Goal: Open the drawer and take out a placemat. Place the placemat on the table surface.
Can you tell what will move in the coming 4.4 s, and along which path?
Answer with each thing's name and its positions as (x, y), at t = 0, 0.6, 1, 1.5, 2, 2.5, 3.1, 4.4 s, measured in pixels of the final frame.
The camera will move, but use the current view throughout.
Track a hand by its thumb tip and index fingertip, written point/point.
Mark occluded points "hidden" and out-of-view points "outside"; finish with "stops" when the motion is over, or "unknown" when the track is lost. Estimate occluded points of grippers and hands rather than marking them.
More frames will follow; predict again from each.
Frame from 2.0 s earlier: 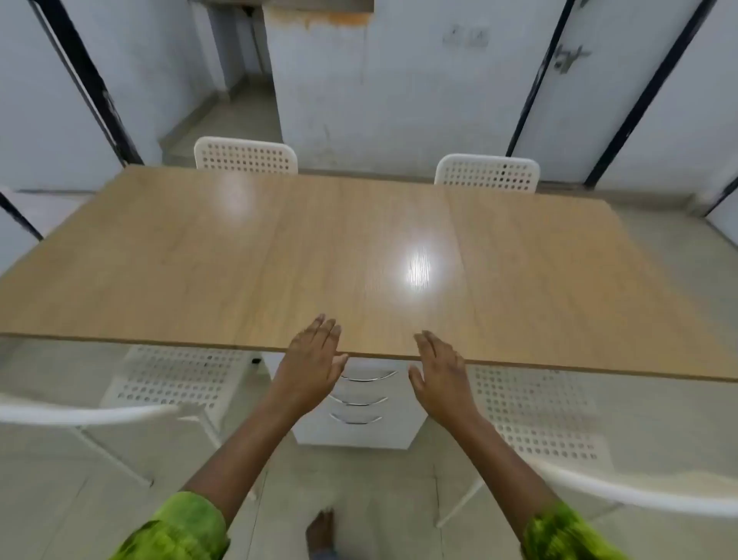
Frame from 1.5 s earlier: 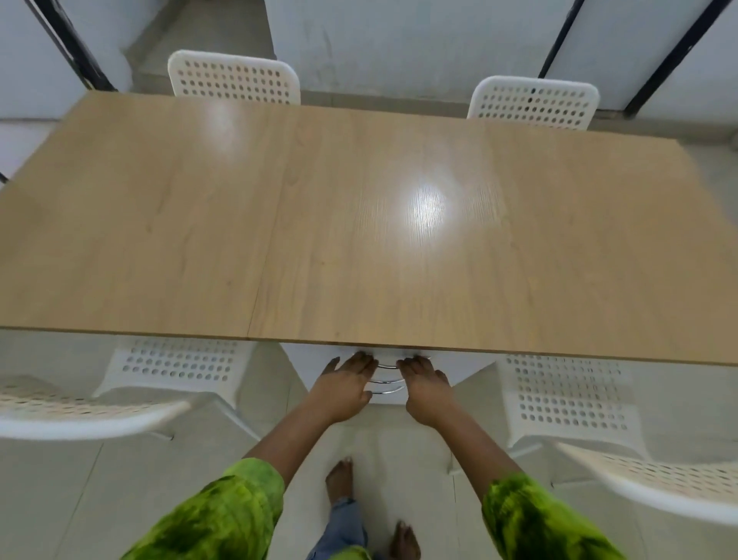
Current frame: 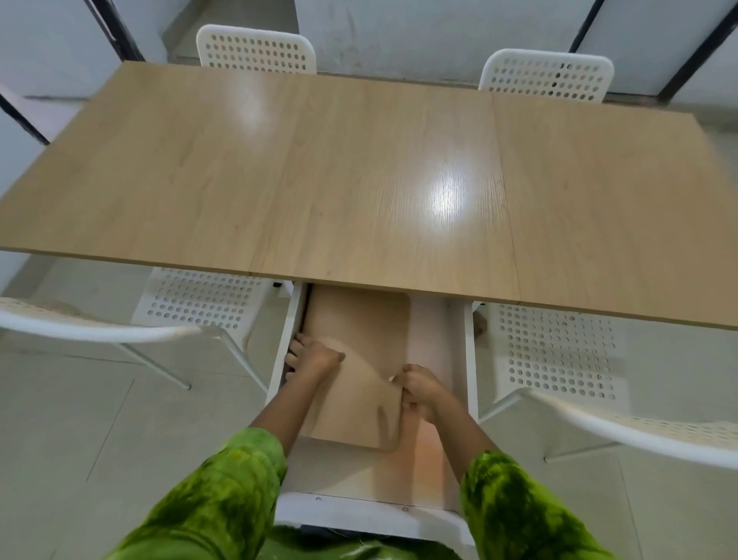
stack of tan placemats: (355, 367) (360, 368) (373, 384) (443, 379) (417, 285) (377, 176) (380, 190) (390, 173)
left hand: (343, 353)/(292, 334) (350, 359)/(318, 350) (337, 376)/(339, 382) (469, 307)/(456, 312) (387, 239)/(408, 236) (311, 231)/(310, 230) (331, 242)/(334, 239) (347, 207)/(344, 213)
right hand: (394, 386)/(394, 379) (404, 386)/(407, 372) (413, 368)/(410, 360) (465, 300)/(452, 309) (463, 212)/(450, 220) (460, 69)/(456, 92) (450, 91)/(436, 75) (393, 239)/(385, 238)

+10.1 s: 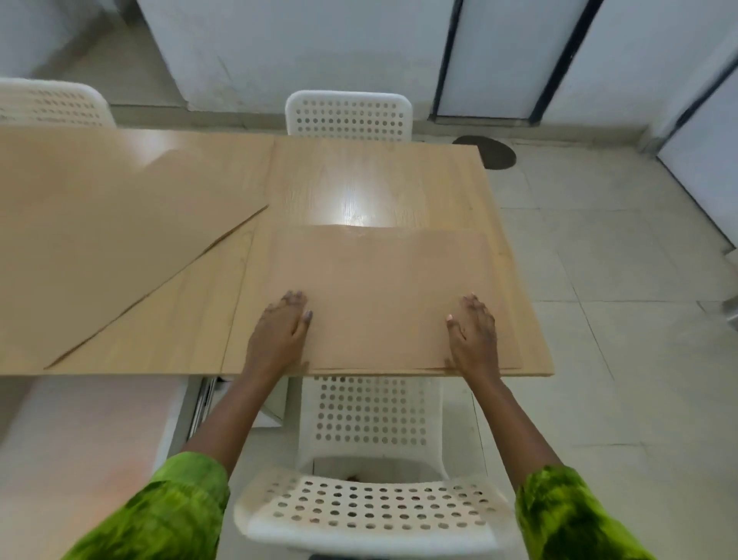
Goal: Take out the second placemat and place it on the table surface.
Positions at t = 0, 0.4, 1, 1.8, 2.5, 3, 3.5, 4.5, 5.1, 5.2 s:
tan placemat: hidden hidden hidden hidden hidden (47, 235) (31, 224) outside outside outside
left hand: (306, 311)/(299, 292) (184, 408)/(207, 400) outside outside outside outside/(26, 270) outside outside outside outside
right hand: (452, 315)/(463, 295) (346, 390)/(327, 398) outside outside outside (30, 338)/(64, 328) (6, 315)/(42, 315) (14, 248)/(45, 235) outside outside

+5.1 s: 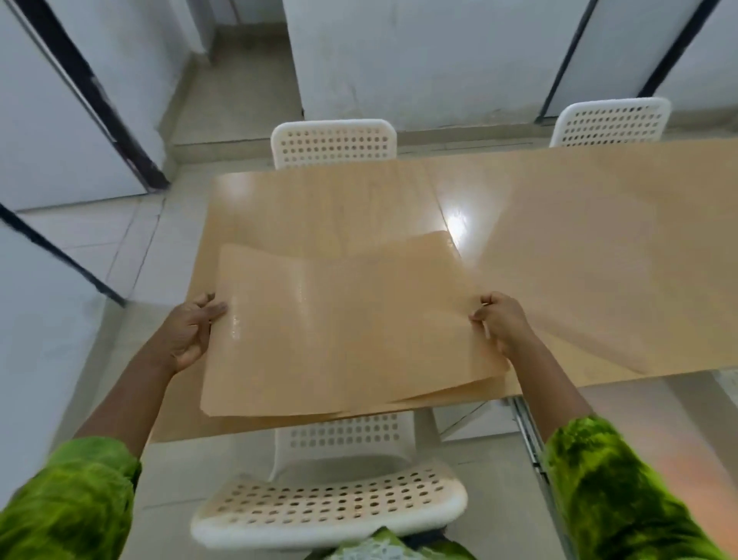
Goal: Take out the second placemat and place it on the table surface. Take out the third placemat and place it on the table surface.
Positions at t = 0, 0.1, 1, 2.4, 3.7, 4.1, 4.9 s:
tan placemat: (352, 329) (335, 331) (321, 334) stops
tan placemat: hidden hidden hidden hidden hidden (584, 251) (601, 236)
left hand: (229, 308)/(239, 296) (219, 328)/(221, 317) (200, 337)/(197, 326) (328, 352)/(329, 319) (426, 303)/(416, 277) (523, 311)/(529, 287) (579, 282)/(567, 262)
right hand: (475, 320)/(470, 308) (462, 326)/(454, 313) (450, 329)/(464, 317) (337, 342)/(348, 313) (510, 319)/(507, 309) (575, 334)/(580, 332) (603, 293)/(595, 299)

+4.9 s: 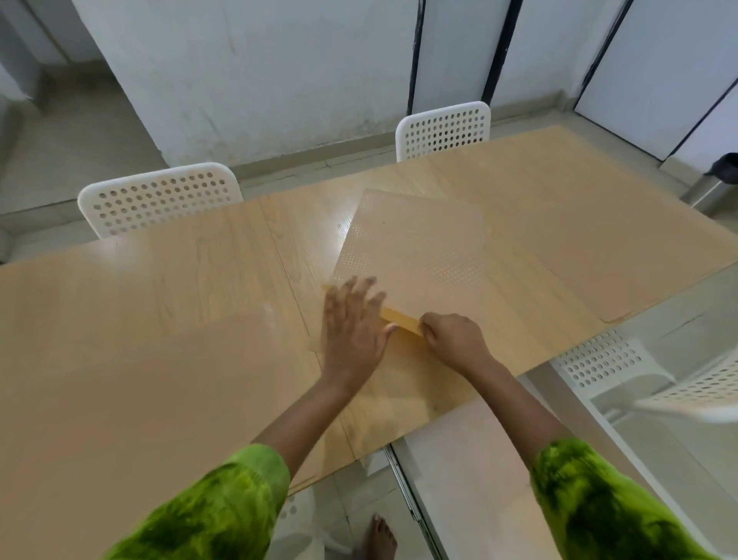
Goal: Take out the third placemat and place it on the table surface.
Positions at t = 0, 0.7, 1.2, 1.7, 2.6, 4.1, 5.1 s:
tan placemat: (409, 266) (333, 288) (199, 386) (2, 518) outside (30, 203) (103, 221)
left hand: (393, 321)/(381, 301) (278, 323)/(286, 302) (13, 443)/(64, 398) outside outside outside/(4, 142) (183, 165)/(181, 166)
right hand: (427, 321)/(426, 325) (422, 277)/(412, 262) (347, 325)/(350, 319) (190, 418)/(176, 414) outside/(3, 409) (80, 248)/(69, 240) (8, 300)/(7, 300)

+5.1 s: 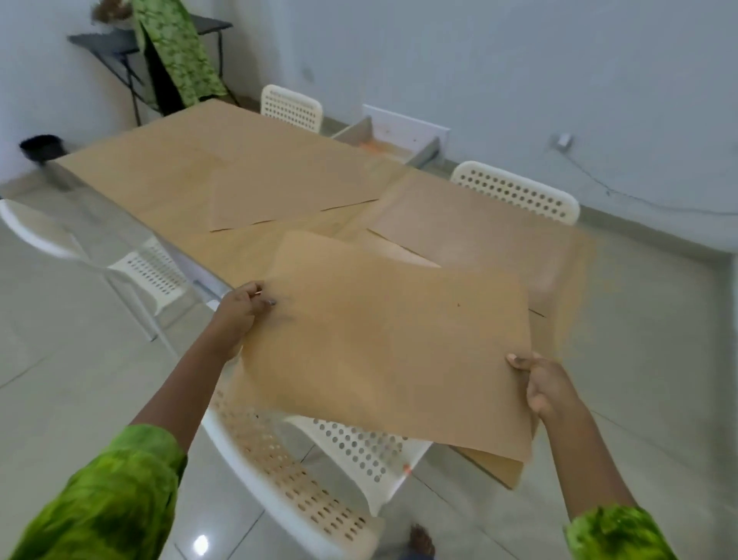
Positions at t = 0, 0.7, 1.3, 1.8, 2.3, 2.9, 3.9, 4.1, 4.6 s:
tan placemat: (386, 346) (404, 331) (393, 322) (400, 319) (399, 319) (390, 314) stops
left hand: (276, 303)/(284, 292) (310, 289)/(307, 280) (316, 280)/(314, 265) (317, 281)/(313, 267) (318, 280)/(313, 267) (382, 265)/(384, 245) (367, 256)/(369, 235) (376, 316)/(393, 293) (320, 292)/(333, 274)
right hand: (503, 359)/(503, 348) (525, 386)/(531, 379) (514, 384)/(527, 388) (517, 382)/(530, 387) (521, 378)/(529, 380) (453, 305)/(471, 293) (482, 315)/(511, 311) (380, 322)/(407, 314) (459, 379)/(489, 370)

